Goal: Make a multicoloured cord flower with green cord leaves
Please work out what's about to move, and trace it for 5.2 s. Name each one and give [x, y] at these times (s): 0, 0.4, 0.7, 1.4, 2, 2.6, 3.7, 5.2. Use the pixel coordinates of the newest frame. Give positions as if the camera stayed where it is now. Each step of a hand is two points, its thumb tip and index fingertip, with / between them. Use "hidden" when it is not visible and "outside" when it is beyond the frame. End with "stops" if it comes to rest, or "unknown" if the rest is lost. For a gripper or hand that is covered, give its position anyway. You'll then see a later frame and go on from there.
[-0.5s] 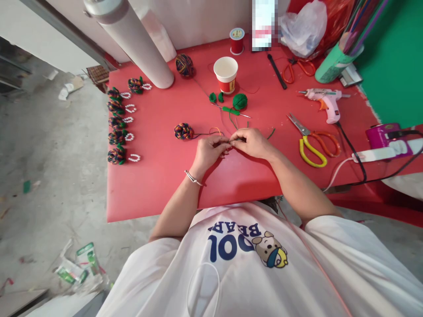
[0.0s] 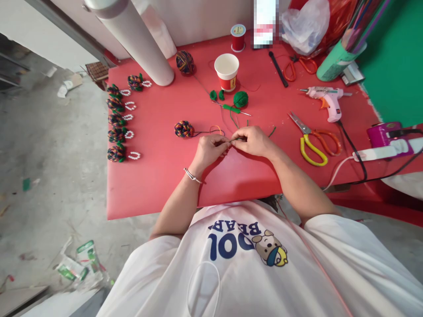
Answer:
right hand: [233, 142]/[230, 144] [232, 140]/[232, 143] [232, 138]/[231, 141] [231, 134]/[232, 138] [231, 132]/[234, 138] [225, 129]/[243, 141] [229, 132]/[233, 138] [231, 133]/[235, 138]

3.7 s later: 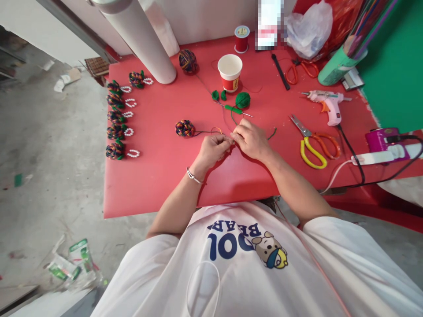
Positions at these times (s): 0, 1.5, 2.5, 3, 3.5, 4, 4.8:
short green cord strand: hidden hidden [238, 141] [237, 143] [238, 136] [232, 131] [231, 134]
metal yarn needle: hidden hidden [234, 127] [232, 125] [238, 115] [248, 110] [246, 113]
left hand: [237, 140]/[230, 147] [236, 139]/[231, 146] [233, 144]/[232, 149] [232, 147]/[230, 152] [230, 146]/[230, 150] [228, 140]/[226, 142] [231, 141]/[227, 143]
right hand: [231, 132]/[234, 139] [233, 134]/[236, 138] [238, 122]/[233, 123] [235, 132]/[234, 134] [234, 127]/[237, 123] [235, 116]/[245, 120] [238, 116]/[243, 121]

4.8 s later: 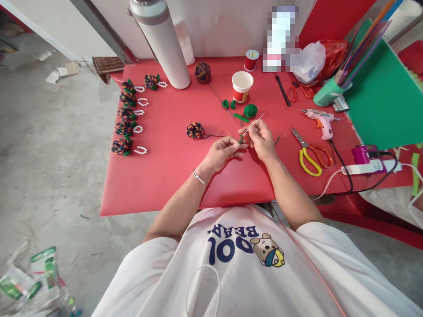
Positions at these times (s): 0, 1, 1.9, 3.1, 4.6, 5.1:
short green cord strand: [241, 139] [245, 142] [252, 138] [255, 130] [248, 132] [253, 131]
metal yarn needle: [256, 122] [248, 126] [254, 129] [247, 129] hidden hidden
right hand: [250, 123]/[251, 128] [241, 130]/[243, 135] [254, 118]/[256, 137] [243, 131]/[250, 138] [244, 137]/[250, 140] [243, 131]/[251, 137]

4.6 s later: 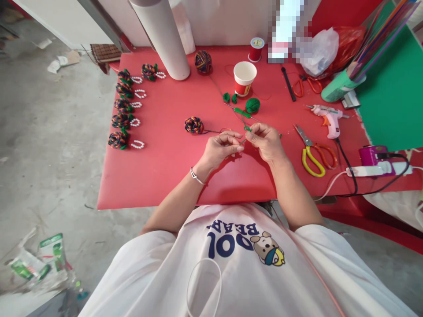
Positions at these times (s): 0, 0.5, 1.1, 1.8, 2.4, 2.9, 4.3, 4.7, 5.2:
short green cord strand: [249, 129] [254, 127] [241, 122] hidden hidden [253, 129] [248, 131] [251, 128] [254, 123]
right hand: [244, 134]/[251, 136] [243, 127]/[252, 134] [247, 131]/[246, 127] [242, 130]/[249, 135] [257, 115]/[252, 139] [244, 134]/[247, 120] [241, 131]/[250, 136] [244, 129]/[251, 135] [247, 127]/[253, 134]

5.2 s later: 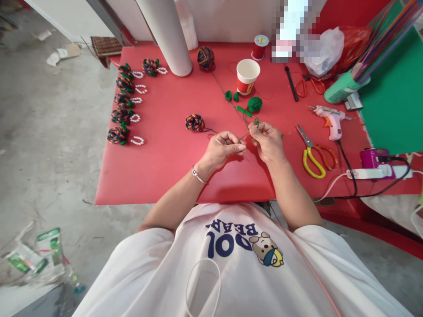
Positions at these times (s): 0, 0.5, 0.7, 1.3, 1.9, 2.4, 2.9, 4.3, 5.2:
short green cord strand: [256, 122] [263, 120] [261, 120] [273, 117] [283, 114] stops
metal yarn needle: hidden hidden hidden hidden hidden hidden [264, 120] [245, 121] hidden
left hand: [247, 147]/[235, 144] [246, 145]/[233, 141] [246, 144]/[233, 140] [245, 144]/[235, 139] [237, 129]/[229, 135] [213, 115]/[210, 125] [250, 151]/[243, 156] [207, 134]/[195, 114] [188, 133]/[190, 117]
right hand: [249, 126]/[254, 133] [256, 123]/[256, 130] [249, 129]/[250, 129] [248, 128]/[247, 130] [235, 145]/[234, 139] [239, 138]/[236, 142] [259, 112]/[262, 124] [240, 128]/[244, 128] [203, 131]/[196, 120]

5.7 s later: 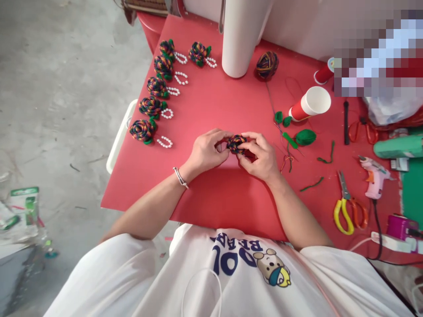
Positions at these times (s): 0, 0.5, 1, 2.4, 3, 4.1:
left hand: [226, 151]/[234, 139] [233, 153]/[236, 137] [238, 153]/[240, 130] [240, 150]/[244, 132] [240, 150]/[243, 131] [230, 151]/[231, 136]
right hand: [239, 154]/[236, 149] [246, 152]/[244, 146] [244, 147]/[241, 142] [242, 142]/[240, 147] [243, 143]/[243, 145] [240, 153]/[244, 138]

